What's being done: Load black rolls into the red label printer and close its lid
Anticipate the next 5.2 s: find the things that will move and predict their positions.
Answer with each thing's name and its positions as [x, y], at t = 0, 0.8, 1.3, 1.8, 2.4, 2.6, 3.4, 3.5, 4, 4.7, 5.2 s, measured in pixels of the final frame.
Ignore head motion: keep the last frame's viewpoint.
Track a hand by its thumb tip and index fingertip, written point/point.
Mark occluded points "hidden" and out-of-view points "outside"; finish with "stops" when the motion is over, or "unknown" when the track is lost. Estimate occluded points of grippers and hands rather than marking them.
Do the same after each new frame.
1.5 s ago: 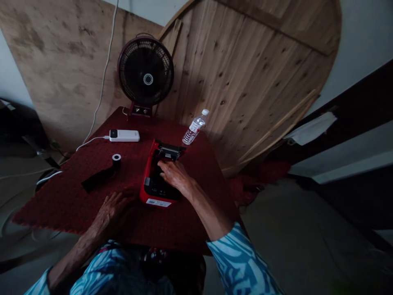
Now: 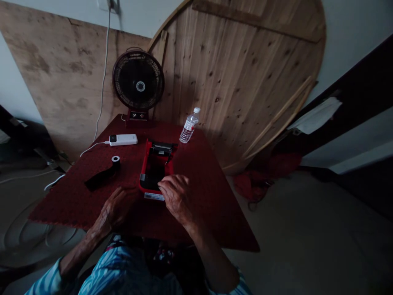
left hand: [129, 202]/[138, 193] [146, 146]/[144, 138] [151, 167]/[154, 160] [146, 168]/[144, 152] [145, 177]/[147, 156] [145, 176]/[146, 156] [145, 178]/[148, 157] [145, 177]/[148, 158] [148, 168]/[150, 163] [143, 167]/[143, 164] [123, 208]/[129, 199]
right hand: [162, 186]/[157, 188] [162, 195]/[156, 189] [166, 193]/[163, 183] [169, 182]/[165, 174] [189, 182]/[186, 177] [186, 184]/[183, 180] [183, 184]/[179, 180] [183, 185]/[178, 180] [181, 183]/[174, 179] [180, 183]/[173, 178] [182, 182]/[177, 179]

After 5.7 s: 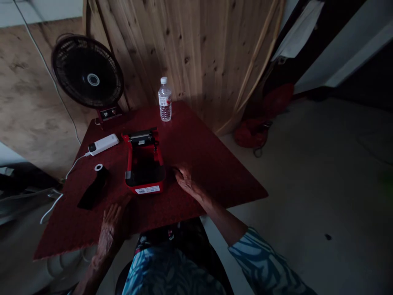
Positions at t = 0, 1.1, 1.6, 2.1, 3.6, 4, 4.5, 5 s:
left hand: [125, 213]/[131, 201] [120, 221]/[128, 207] [120, 218]/[125, 208] [124, 207]/[122, 194] [123, 165]/[132, 161] stops

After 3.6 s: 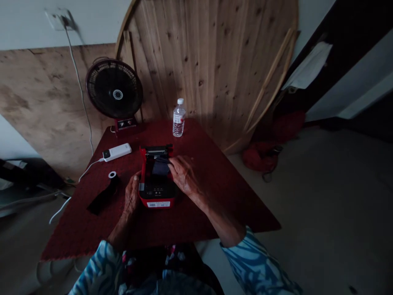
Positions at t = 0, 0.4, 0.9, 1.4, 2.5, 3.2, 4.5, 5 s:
black roll with white core: [160, 169] [158, 168] [158, 174] [157, 174] [191, 179] [197, 164] stops
black roll with white core: [113, 179] [113, 179] [113, 179] [113, 179] [113, 179] [113, 179] [121, 197] [149, 213]
left hand: [137, 176]/[144, 172] [138, 176]/[144, 172] [139, 175]/[144, 172] [138, 176]/[144, 172] [139, 176]/[144, 173] [140, 178]/[143, 175] [115, 197]/[116, 184] [143, 216]/[143, 200]
right hand: [170, 164]/[167, 165] [170, 173]/[168, 171] [159, 177]/[156, 177] [157, 176]/[153, 172] [194, 181]/[190, 176] [195, 166]/[194, 158] [216, 181]/[213, 176] [170, 216]/[159, 197]

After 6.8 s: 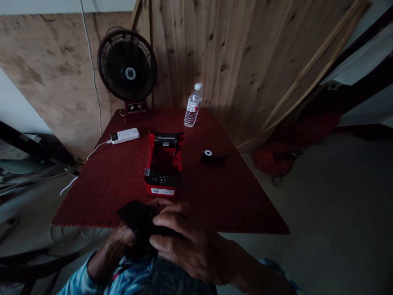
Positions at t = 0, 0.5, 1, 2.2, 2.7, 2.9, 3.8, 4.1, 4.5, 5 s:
black roll with white core: [144, 226] [145, 212] [156, 154] [166, 158] [165, 164] [164, 165] [163, 169] [163, 168] [163, 168] hidden
right hand: [160, 250]/[151, 240] [164, 238]/[154, 231] [206, 204]/[199, 199] [206, 206]/[199, 202] [205, 207]/[200, 202] [205, 207]/[199, 202] [198, 198]/[191, 194] [187, 163]/[182, 153] [180, 137]/[175, 136] [182, 175]/[174, 171]

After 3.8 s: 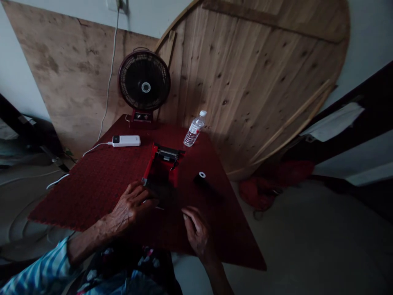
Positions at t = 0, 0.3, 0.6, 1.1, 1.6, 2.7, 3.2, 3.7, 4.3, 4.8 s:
black roll with white core: [160, 180] [161, 179] [160, 179] hidden hidden hidden [163, 173] [163, 173] [161, 169] [162, 174]
left hand: [150, 206]/[163, 202] [150, 206]/[161, 203] [151, 207]/[160, 206] [155, 213]/[159, 196] [154, 205]/[154, 179] [143, 180]/[146, 166] unknown
right hand: [188, 216]/[182, 210] [185, 179]/[182, 168] [182, 153]/[177, 150] [178, 190]/[170, 184] [178, 191]/[170, 185] [191, 185]/[183, 179] [188, 184]/[180, 181] [181, 181]/[174, 180] [162, 179]/[156, 180] [164, 174]/[158, 174]

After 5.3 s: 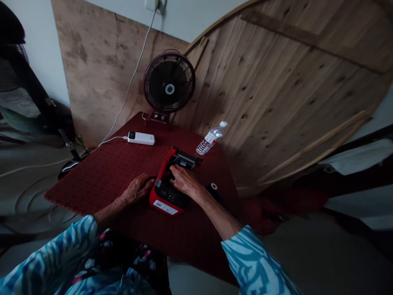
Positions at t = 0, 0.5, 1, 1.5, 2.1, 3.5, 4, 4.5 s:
black roll with white core: [212, 188] [212, 188] [212, 188] [212, 188] [213, 188] [176, 235] [175, 226] [158, 240]
black roll with white core: [173, 177] [175, 175] [219, 185] [200, 192] stops
left hand: [154, 180]/[158, 179] [154, 180]/[157, 181] [153, 180]/[156, 180] [153, 180]/[156, 180] [154, 180]/[156, 180] [170, 242]/[170, 222] [171, 232]/[169, 217] [161, 225]/[172, 236]
right hand: [171, 179]/[169, 174] [171, 180]/[168, 174] [215, 185]/[219, 173] [200, 194]/[204, 182] [213, 189]/[213, 185] [194, 249]/[179, 223] [179, 243]/[179, 223] [180, 242]/[176, 221]

